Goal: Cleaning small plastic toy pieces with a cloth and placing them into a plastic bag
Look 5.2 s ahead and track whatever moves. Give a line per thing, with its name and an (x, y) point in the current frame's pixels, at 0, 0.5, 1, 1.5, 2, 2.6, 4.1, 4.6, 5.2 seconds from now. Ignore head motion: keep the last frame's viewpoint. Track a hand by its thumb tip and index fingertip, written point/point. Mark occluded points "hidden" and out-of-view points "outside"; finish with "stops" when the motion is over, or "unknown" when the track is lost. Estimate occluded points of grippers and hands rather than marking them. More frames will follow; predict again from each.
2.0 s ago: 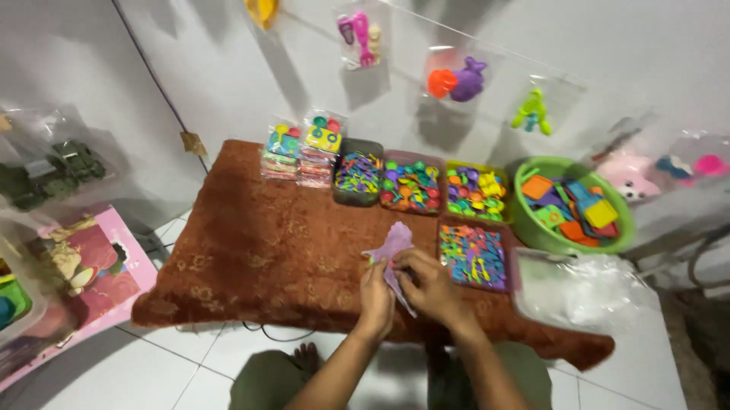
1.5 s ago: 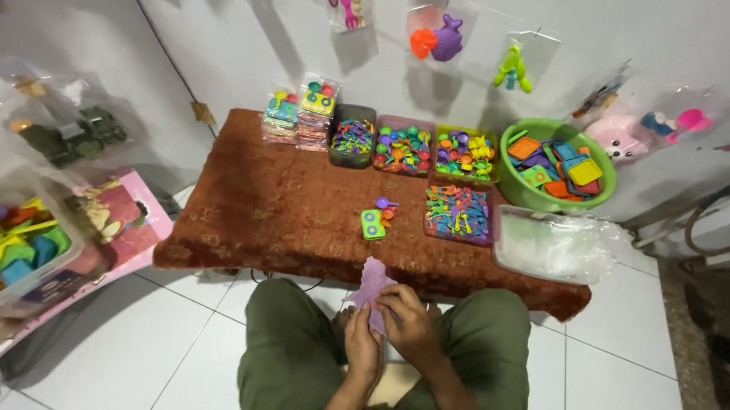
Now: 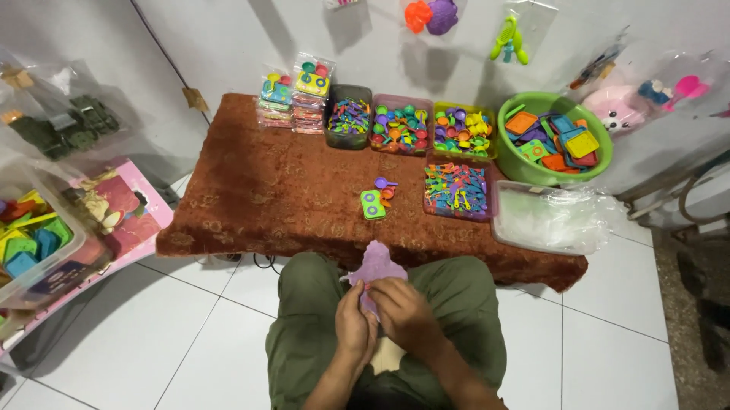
purple cleaning cloth: (375, 270) (383, 277) (386, 285) (386, 291) (389, 287) (385, 293) (372, 288) (368, 286) (382, 288)
small red toy utensils: (367, 286) (370, 288) (378, 294) (391, 285) (379, 303) (382, 305) (398, 199) stops
left hand: (356, 287)/(368, 292) (361, 286)/(370, 284) (365, 289)/(382, 291) (369, 292)/(384, 296) (368, 292)/(382, 294) (365, 293)/(379, 296) (348, 286)/(362, 279) (345, 283)/(362, 277) (360, 284)/(375, 279)
right hand: (378, 306)/(368, 292) (379, 300)/(370, 296) (385, 303)/(380, 302) (396, 291)/(392, 292) (384, 312)/(380, 312) (387, 310)/(387, 312) (421, 198)/(417, 192) (479, 206)/(478, 204) (490, 182)/(491, 177)

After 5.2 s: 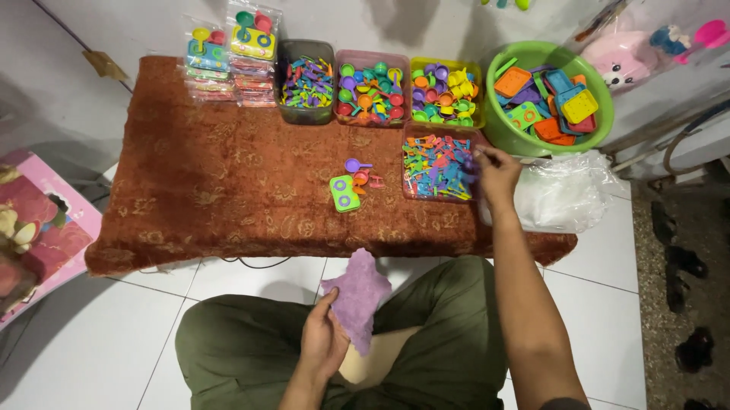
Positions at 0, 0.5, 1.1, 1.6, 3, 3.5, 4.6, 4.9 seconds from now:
purple cleaning cloth: (359, 296) (358, 283) (356, 297) (367, 323) (372, 327) (367, 329) (363, 312) (362, 316)
small purple toy utensils: (470, 167) (431, 218) (366, 300) (370, 330) (377, 360) (373, 360) (368, 328) (369, 323)
left hand: (333, 294)/(351, 285) (341, 292)/(358, 283) (340, 296)/(345, 299) (364, 317)/(361, 325) (370, 342)/(365, 326) (372, 336)/(358, 319) (352, 321)/(344, 305) (355, 327)/(348, 311)
right hand: (476, 155)/(477, 147) (380, 274)/(376, 262) (403, 286)/(396, 278) (373, 307)/(374, 315) (371, 328)/(376, 326) (370, 331)/(371, 327) (371, 327)/(372, 327) (374, 319)/(373, 316)

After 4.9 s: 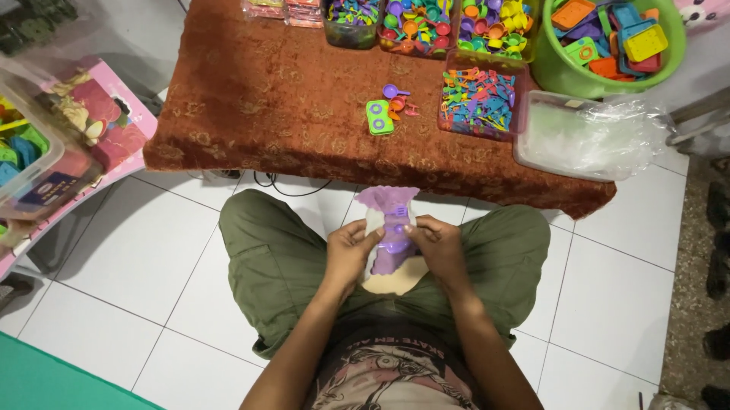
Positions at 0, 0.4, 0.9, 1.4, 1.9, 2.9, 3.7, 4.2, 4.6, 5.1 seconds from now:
small purple toy utensils: (395, 232) (395, 237) (397, 243) (399, 240) (397, 238) (397, 226) (390, 216) (387, 211) stops
left hand: (381, 234)/(376, 222) (386, 238)/(378, 231) (388, 245)/(382, 236) (383, 245)/(377, 239) (387, 240)/(385, 227) (384, 231)/(380, 222) (370, 230)/(367, 220) (387, 239)/(380, 219) (390, 238)/(381, 223) (387, 240)/(382, 230)
right hand: (400, 228)/(400, 226) (406, 236)/(403, 229) (396, 240)/(413, 246) (405, 239)/(404, 239) (398, 236)/(401, 236) (409, 213)/(405, 239) (412, 229)/(404, 216) (396, 230)/(395, 226) (397, 229)/(398, 229) (403, 221)/(399, 225)

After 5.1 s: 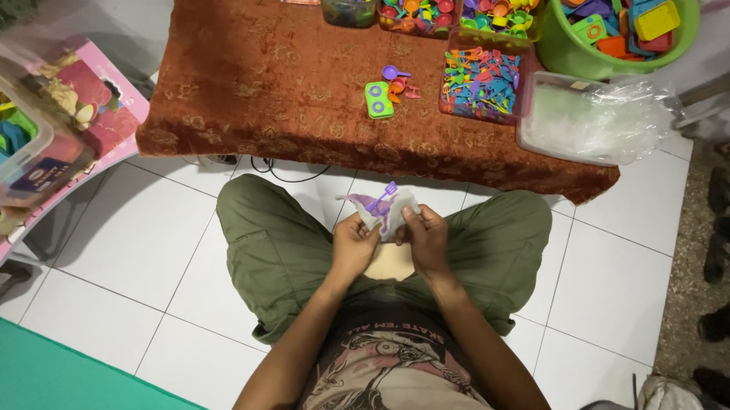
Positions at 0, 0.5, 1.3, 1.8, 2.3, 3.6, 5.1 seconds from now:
purple cleaning cloth: (382, 211) (385, 211) (382, 217) (382, 211) (378, 211) (385, 221) (358, 202)
small purple toy utensils: (383, 198) (387, 203) (379, 199) (382, 199) (382, 198) (403, 217) (405, 209)
left hand: (386, 228)/(382, 217) (387, 225)/(386, 218) (385, 216)/(382, 224) (396, 231)/(386, 219) (382, 222)/(380, 219) (361, 211)/(385, 202) (335, 195)/(337, 197)
right hand: (403, 209)/(399, 213) (405, 208)/(400, 213) (398, 211)/(402, 212) (405, 210)/(404, 208) (400, 218)/(402, 209) (401, 214)/(405, 205) (419, 194)/(418, 190)

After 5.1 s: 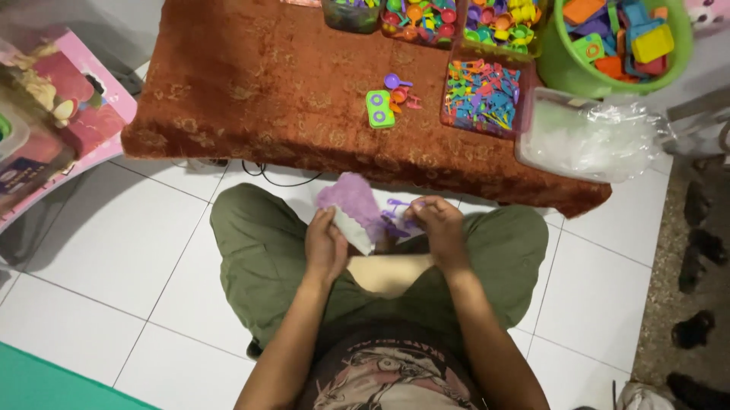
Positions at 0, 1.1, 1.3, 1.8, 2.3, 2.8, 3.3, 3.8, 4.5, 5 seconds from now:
purple cleaning cloth: (352, 210) (360, 214) (343, 184) (313, 98) (302, 109) stops
small purple toy utensils: (399, 216) (392, 115) stops
clear plastic bag: hidden hidden (589, 121) (477, 139) (321, 164) (324, 167) (360, 184) (395, 220) (400, 227) (401, 240)
green toy stove: (380, 108) (380, 108) (380, 108) (380, 108) (380, 108) (366, 101) (384, 138) (401, 186) (405, 190) (405, 210)
left hand: (331, 206)/(333, 208) (348, 199)/(350, 202) (330, 164)/(338, 156) (368, 118)/(351, 101) (311, 172)/(313, 165) (313, 175)/(318, 170) (352, 193)/(358, 187) (384, 226)/(387, 222) (387, 232)/(387, 226) (385, 234)/(388, 227)
right hand: (416, 205)/(414, 201) (561, 135)/(562, 135) (587, 123)/(587, 119) (487, 144)/(487, 144) (363, 121)/(358, 106) (367, 101)/(369, 83) (394, 130)/(398, 112) (414, 179)/(415, 161) (425, 206)/(429, 196) (412, 224)/(426, 213)

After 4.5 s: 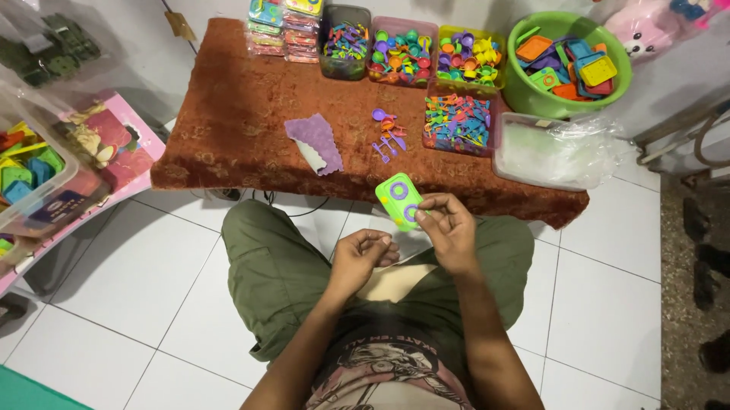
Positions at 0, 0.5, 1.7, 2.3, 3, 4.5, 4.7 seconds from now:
clear plastic bag: (399, 237) (401, 248) (396, 250) (391, 241) (390, 229) (329, 211) (330, 211)
green toy stove: (401, 202) (405, 222) (402, 253) (398, 242) (390, 223) (365, 260) (363, 267)
left hand: (388, 241)/(388, 237) (386, 242)/(389, 238) (388, 242)/(394, 238) (376, 229)/(383, 227) (379, 255)/(377, 250) (336, 220)/(336, 203) (335, 221)/(341, 202)
right hand: (418, 212)/(422, 204) (409, 230)/(420, 220) (401, 237)/(404, 239) (385, 234)/(387, 232) (395, 212)/(393, 209) (399, 138)/(397, 134) (392, 142)/(396, 137)

